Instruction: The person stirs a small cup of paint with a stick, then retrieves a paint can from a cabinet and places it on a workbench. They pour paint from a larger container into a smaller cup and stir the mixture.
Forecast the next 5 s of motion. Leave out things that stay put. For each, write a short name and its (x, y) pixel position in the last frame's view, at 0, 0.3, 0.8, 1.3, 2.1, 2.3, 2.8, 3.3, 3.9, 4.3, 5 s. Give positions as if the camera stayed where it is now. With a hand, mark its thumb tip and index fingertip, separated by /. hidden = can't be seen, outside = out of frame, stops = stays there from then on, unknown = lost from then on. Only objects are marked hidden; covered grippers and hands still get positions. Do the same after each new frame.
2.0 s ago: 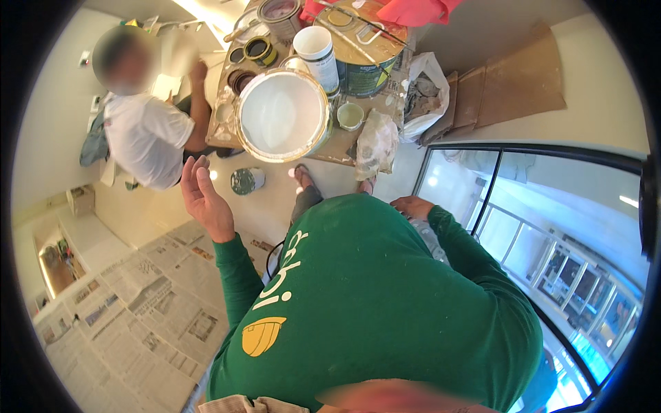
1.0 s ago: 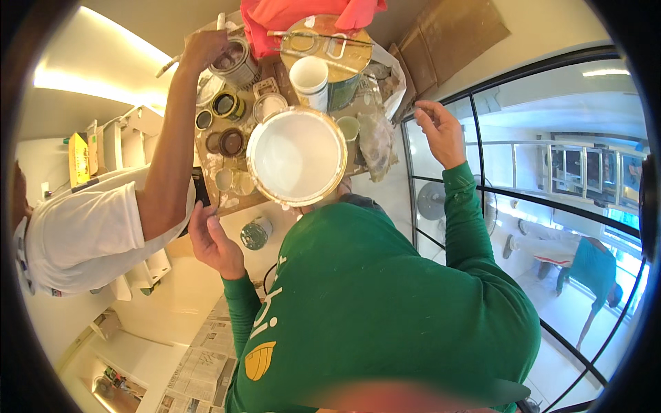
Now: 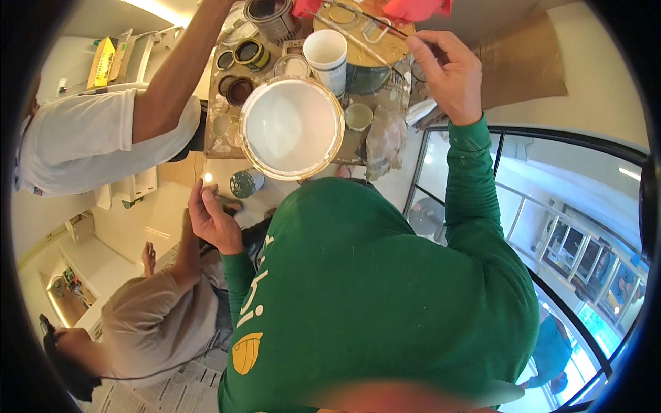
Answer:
left hand: (205, 193)/(197, 180) (243, 178)/(215, 152) (285, 176)/(238, 134) (289, 174)/(243, 133) (275, 180)/(230, 142) (236, 178)/(213, 155) (213, 167)/(202, 155) (204, 146)/(205, 137) (217, 162)/(216, 155) (217, 162)/(216, 157) (211, 232)/(211, 226)
right hand: (409, 46)/(414, 38) (419, 80)/(425, 67) (318, 78)/(332, 27) (317, 76)/(329, 42) (329, 84)/(360, 28) (361, 90)/(390, 38) (402, 85)/(420, 50) (398, 175)/(411, 176) (338, 221)/(347, 214) (332, 220)/(340, 210) (350, 201)/(349, 185)

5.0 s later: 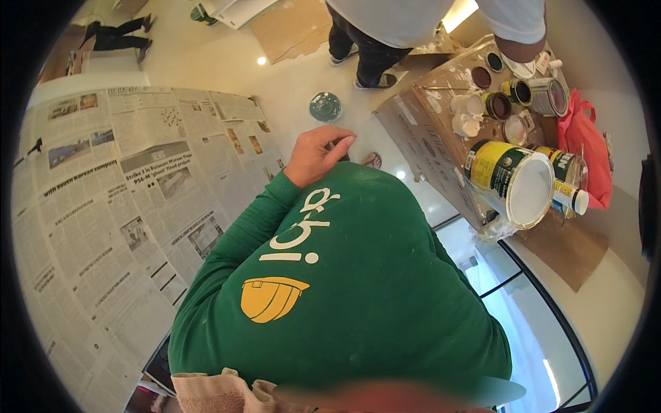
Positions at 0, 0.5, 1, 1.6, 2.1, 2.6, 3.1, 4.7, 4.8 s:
left hand: (351, 142)/(353, 136) (249, 98)/(250, 92) (175, 78)/(177, 76) (138, 30)/(139, 32) unknown
right hand: (395, 208)/(402, 196) (380, 138)/(387, 143) (278, 43)/(288, 54) (228, 29)/(233, 32) (201, 16)/(209, 15) (212, 16)/(210, 20) outside outside outside

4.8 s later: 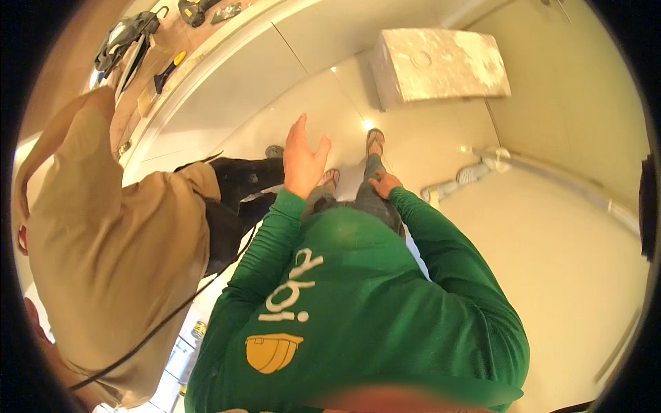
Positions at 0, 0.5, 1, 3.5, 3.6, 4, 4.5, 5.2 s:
small yellow paint can with gold lid: hidden hidden hidden hidden hidden (275, 64) (352, 114) (287, 291)
white cabinet door: (238, 88) (246, 69) (237, 97) hidden (237, 161) (234, 121) (219, 98) (221, 167)
left hand: (325, 138)/(299, 116) (285, 56)/(264, 47) (288, 106)/(281, 102) unknown
right hand: (369, 181)/(378, 174) (401, 131)/(402, 129) (334, 106)/(335, 101) (275, 56)/(277, 52) (275, 55)/(277, 51) (269, 67)/(274, 57) (354, 125)/(350, 102) (295, 291)/(269, 290)

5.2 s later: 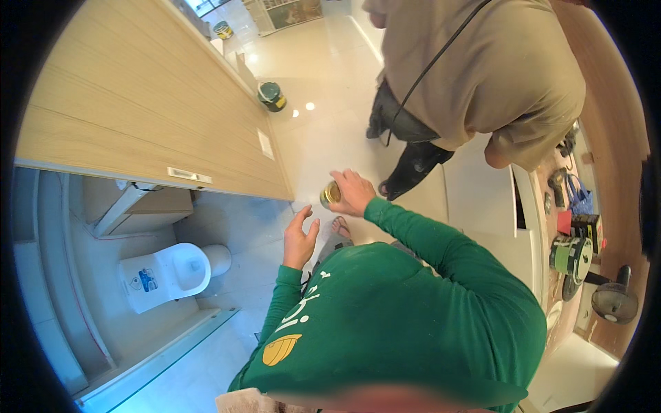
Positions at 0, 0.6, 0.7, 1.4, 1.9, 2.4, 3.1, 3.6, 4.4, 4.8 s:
small yellow paint can with gold lid: (332, 194) (256, 72) (253, 60) (289, 4) outside outside outside outside stops
left hand: (317, 221)/(309, 205) (267, 144)/(258, 138) (261, 119)/(252, 115) (262, 4)/(271, 9) outside/(242, 2) (210, 2)/(208, 9) (192, 6)/(187, 12) outside/(182, 2) outside outside
right hand: (331, 205)/(333, 173) (256, 82)/(260, 60) (252, 67)/(256, 49) (287, 5)/outside outside outside outside outside outside outside

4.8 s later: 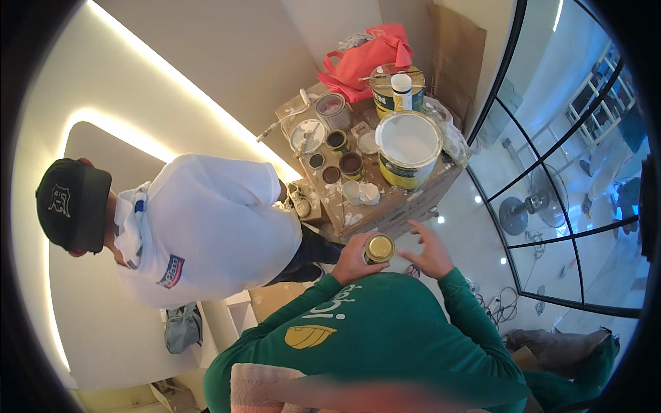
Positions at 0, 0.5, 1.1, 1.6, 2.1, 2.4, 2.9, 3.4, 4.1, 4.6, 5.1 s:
small yellow paint can with gold lid: (378, 249) (331, 235) (335, 231) (331, 236) (330, 232) (325, 228) (318, 226) stops
left hand: (385, 267)/(376, 232) (341, 249)/(328, 221) (350, 240)/(328, 220) (345, 243)/(323, 224) (344, 240)/(323, 221) (339, 236)/(317, 218) (332, 232)/(311, 217) stops
right hand: (401, 254)/(413, 225) (419, 279)/(421, 284) (428, 268)/(430, 265) (426, 263)/(423, 259) (425, 265)/(424, 257) (416, 248)/(420, 242) (358, 226)/(355, 217) (349, 218)/(345, 212) (346, 218)/(345, 213) (348, 224)/(350, 220) (347, 218)/(349, 218)

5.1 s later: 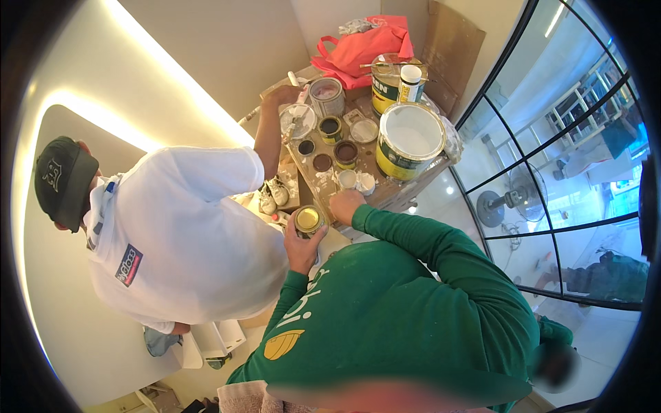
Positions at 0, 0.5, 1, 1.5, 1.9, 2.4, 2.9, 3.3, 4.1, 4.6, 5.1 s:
small yellow paint can with gold lid: (309, 221) (308, 219) (304, 219) (300, 214) (301, 204) (294, 194) (287, 200) (301, 217) (323, 214) stops
thin dark stirring stick: (337, 188) (337, 188) (337, 188) (337, 188) (336, 192) (330, 216) (327, 193) (346, 193) (367, 201) (370, 220) (367, 217)
left hand: (325, 228)/(301, 211) (324, 225)/(301, 210) (319, 226)/(295, 211) (315, 222)/(292, 205) (312, 212)/(292, 193) (305, 203)/(287, 185) (289, 203)/(280, 189) (312, 225)/(292, 207) (336, 224)/(314, 202) stops
right hand: (337, 209)/(338, 208) (338, 207)/(343, 206) (335, 206)/(348, 205) (341, 203)/(351, 201) (346, 208)/(355, 206) (348, 230)/(355, 226) (344, 205)/(341, 199) (343, 210)/(342, 210) (362, 212)/(358, 211) (361, 238)/(348, 236) (357, 240)/(344, 237)

